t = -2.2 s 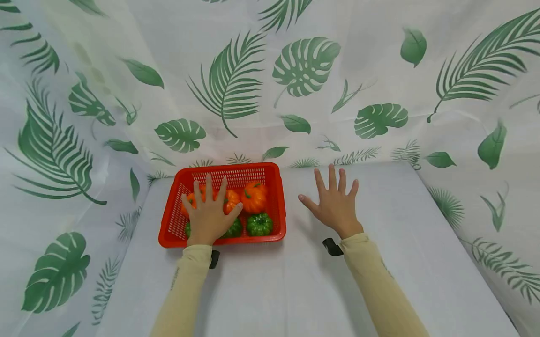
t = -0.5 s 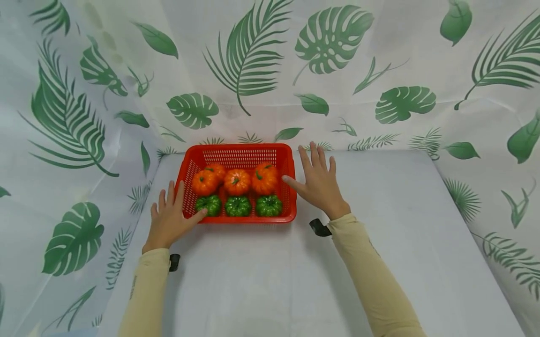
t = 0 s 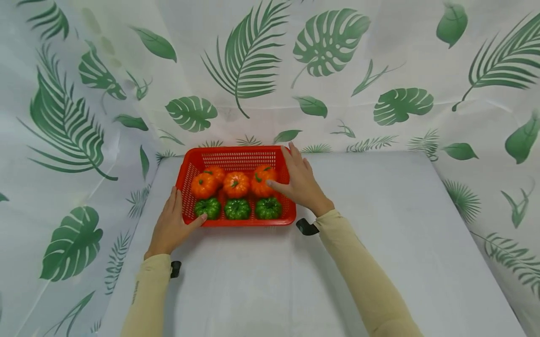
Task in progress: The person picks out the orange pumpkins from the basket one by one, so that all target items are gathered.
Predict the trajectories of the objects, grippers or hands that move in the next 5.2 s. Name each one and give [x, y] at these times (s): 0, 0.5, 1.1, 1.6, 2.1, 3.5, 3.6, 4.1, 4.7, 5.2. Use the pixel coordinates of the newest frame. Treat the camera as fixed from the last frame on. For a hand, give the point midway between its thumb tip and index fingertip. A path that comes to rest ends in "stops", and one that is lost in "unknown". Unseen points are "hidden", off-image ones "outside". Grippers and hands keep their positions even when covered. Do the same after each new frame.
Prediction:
orange pumpkin: [263, 183] [263, 183] [260, 181] [260, 182] [261, 181] [272, 173] [275, 172] [293, 165] [313, 164] [315, 168]
right hand: [283, 164] [266, 170] [265, 181] [266, 182] [268, 181] [278, 171] [281, 170] [300, 163] [319, 161] [323, 166]

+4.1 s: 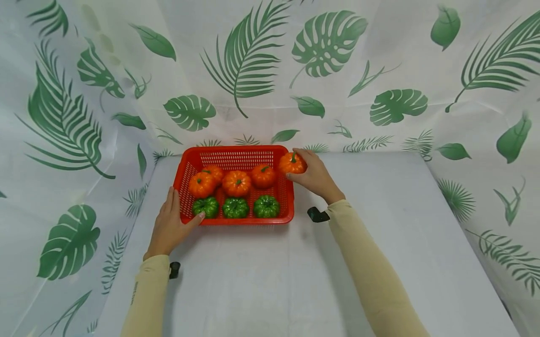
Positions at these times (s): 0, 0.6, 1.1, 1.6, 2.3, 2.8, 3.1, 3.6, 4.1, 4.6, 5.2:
orange pumpkin: [292, 164] [311, 162] [314, 167] [311, 170] [307, 174] [307, 176] [309, 176] stops
right hand: [298, 162] [317, 160] [321, 165] [319, 168] [317, 171] [316, 175] [316, 173] [321, 156] [302, 148] [281, 151] [260, 171]

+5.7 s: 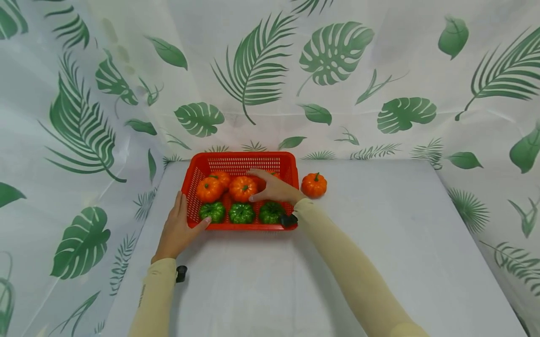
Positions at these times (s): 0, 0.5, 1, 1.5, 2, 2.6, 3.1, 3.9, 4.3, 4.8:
orange pumpkin: [243, 189] [243, 189] [242, 189] [246, 184] [256, 183] [274, 180] [289, 179] [314, 185] [318, 190] [320, 200]
right hand: [256, 185] [250, 187] [249, 187] [255, 183] [264, 181] [280, 179] [296, 177] [320, 182] [325, 187] [328, 196]

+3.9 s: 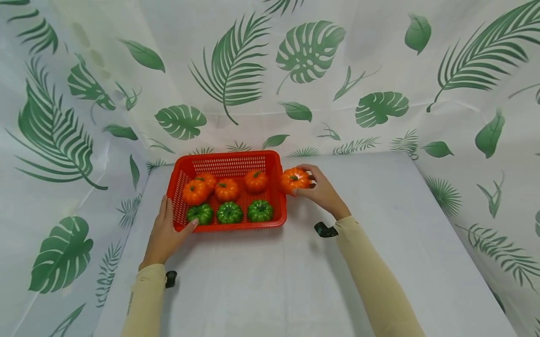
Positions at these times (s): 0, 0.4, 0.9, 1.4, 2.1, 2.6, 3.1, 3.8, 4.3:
orange pumpkin: [295, 181] [299, 185] [302, 195] [303, 202] stops
right hand: [303, 178] [309, 183] [313, 192] [316, 199] [316, 200] [319, 188] [306, 173] [280, 168] [255, 171]

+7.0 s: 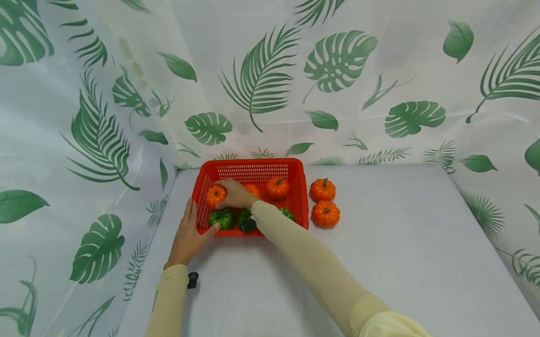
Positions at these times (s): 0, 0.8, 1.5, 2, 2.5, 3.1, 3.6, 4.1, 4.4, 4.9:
orange pumpkin: [217, 195] [227, 191] [252, 182] [276, 175] [299, 171] [321, 172] [341, 173] [354, 182] [354, 187] [350, 191]
right hand: [225, 195] [235, 189] [258, 181] [283, 173] [305, 169] [329, 169] [348, 170] [363, 179] [363, 184] [359, 188]

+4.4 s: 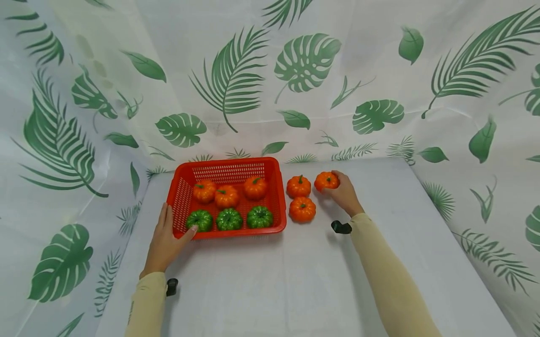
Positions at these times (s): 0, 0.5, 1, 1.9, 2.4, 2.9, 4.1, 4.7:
right hand: [336, 180] [332, 184] [331, 181] [317, 161] [290, 159] [269, 164] [257, 174] [255, 180]

